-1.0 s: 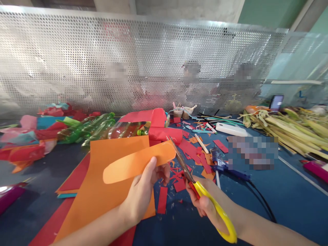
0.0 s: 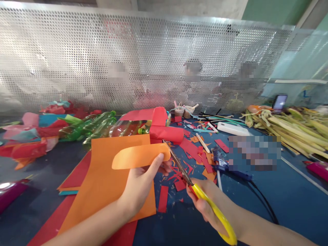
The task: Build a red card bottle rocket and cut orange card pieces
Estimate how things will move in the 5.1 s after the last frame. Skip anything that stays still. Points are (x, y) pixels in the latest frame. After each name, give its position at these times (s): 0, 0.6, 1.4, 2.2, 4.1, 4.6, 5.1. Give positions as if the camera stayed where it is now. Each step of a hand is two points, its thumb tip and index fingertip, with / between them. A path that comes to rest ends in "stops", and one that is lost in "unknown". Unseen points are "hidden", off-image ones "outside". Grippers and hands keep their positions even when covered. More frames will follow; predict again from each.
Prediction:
rounded orange card strip: (141, 156) (146, 148) (149, 148) (155, 151) (150, 144) (153, 142) (153, 142)
left hand: (162, 155)/(166, 163) (161, 151)/(163, 157) (164, 153)/(165, 159) (168, 159)/(171, 162) (162, 151)/(158, 145) (164, 153)/(158, 148) (164, 153)/(158, 147)

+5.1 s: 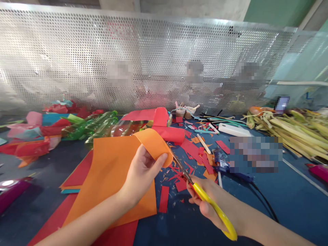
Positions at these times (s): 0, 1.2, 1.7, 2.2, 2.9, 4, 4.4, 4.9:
rounded orange card strip: (154, 142) (155, 143) (154, 143) (153, 145) (158, 149) (173, 162) (167, 151) (174, 163)
yellow and red handled scissors: (197, 189) (199, 189) (198, 190) (197, 190) (192, 168) (197, 185) stops
left hand: (166, 154)/(160, 147) (167, 155)/(161, 147) (167, 155)/(161, 147) (166, 155)/(162, 150) (173, 160)/(167, 154) (179, 165)/(184, 165) (167, 153)/(164, 150) (167, 153)/(167, 152)
right hand: (198, 206)/(193, 199) (190, 197)/(198, 201) (200, 199)/(202, 201) (197, 202)/(200, 202) (187, 175)/(191, 174) (185, 177)/(186, 177) (194, 167)/(196, 165) (190, 168)/(183, 163)

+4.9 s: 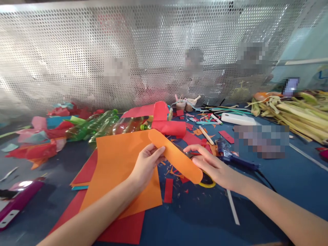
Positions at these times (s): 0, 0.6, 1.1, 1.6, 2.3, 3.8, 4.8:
rounded orange card strip: (175, 156) (177, 157) (181, 164) (179, 164) (180, 169) (182, 153) (181, 152)
left hand: (168, 147)/(168, 146) (167, 147)/(169, 150) (175, 153)/(177, 152) (182, 163)/(183, 159) (180, 158)/(185, 161) (187, 169)/(192, 169) (185, 169)/(189, 171)
right hand: (192, 159)/(185, 155) (191, 164)/(188, 152) (186, 172)/(190, 173) (188, 170)/(190, 161) (190, 170)/(181, 165) (187, 164)/(193, 166) (187, 169)/(191, 167)

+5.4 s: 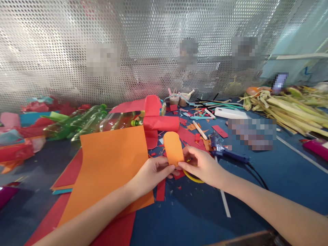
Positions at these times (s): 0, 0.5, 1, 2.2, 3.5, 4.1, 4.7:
rounded orange card strip: (174, 150) (174, 150) (179, 164) (177, 155) (182, 168) (176, 162) (172, 155)
left hand: (178, 167)/(182, 169) (179, 169)/(183, 169) (178, 162)/(174, 155) (178, 164)/(171, 160) (170, 169)/(170, 154) (165, 163)/(168, 154) (145, 142)/(140, 129)
right hand: (180, 163)/(180, 161) (179, 166)/(181, 165) (182, 164)/(179, 163) (181, 162)/(181, 160) (184, 164)/(179, 159) (186, 154)/(182, 149) (187, 156)/(182, 149)

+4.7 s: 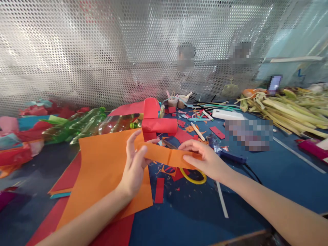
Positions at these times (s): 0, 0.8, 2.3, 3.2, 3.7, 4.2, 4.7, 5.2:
rounded orange card strip: (170, 157) (168, 170) (158, 166) (150, 158) (157, 164) (156, 177) (164, 184) (168, 190)
yellow and red handled scissors: (187, 172) (187, 172) (186, 163) (192, 160) (193, 157) (195, 153) (195, 158) (194, 161)
left hand: (143, 145)/(139, 131) (174, 167)/(173, 166) (163, 150)/(163, 154) (153, 143)/(153, 145) (160, 149)/(160, 147) (166, 152)/(163, 148) (172, 158)/(170, 154) (175, 163)/(173, 157)
right hand: (185, 158)/(180, 151) (185, 149)/(184, 142) (187, 163)/(192, 160) (180, 165)/(183, 158) unknown

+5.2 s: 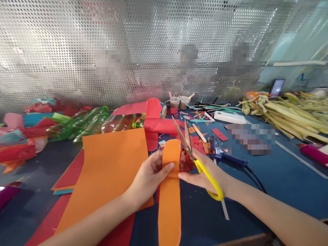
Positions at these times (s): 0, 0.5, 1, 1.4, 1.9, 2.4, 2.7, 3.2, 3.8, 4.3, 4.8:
rounded orange card strip: (170, 190) (165, 177) (160, 183) (163, 182) (167, 178) (167, 178) (166, 178) (167, 179) (166, 172) (155, 164) (150, 151)
yellow and red handled scissors: (196, 162) (197, 155) (194, 176) (193, 178) (192, 177) (192, 176) (192, 176) (192, 176) (191, 174) (194, 172) (195, 171)
left hand: (177, 164)/(175, 157) (166, 151)/(168, 160) (161, 149)/(165, 158) (164, 150)/(168, 162) (167, 153)/(171, 162) (167, 152)/(170, 161) (167, 152)/(168, 162) (167, 153)/(168, 164) (166, 150)/(169, 162) (160, 144)/(162, 157) (158, 148)/(157, 151)
right hand: (179, 175)/(182, 164) (191, 155)/(186, 163) (192, 186)/(177, 173) (190, 194)/(173, 175) (189, 192)/(172, 173) unknown

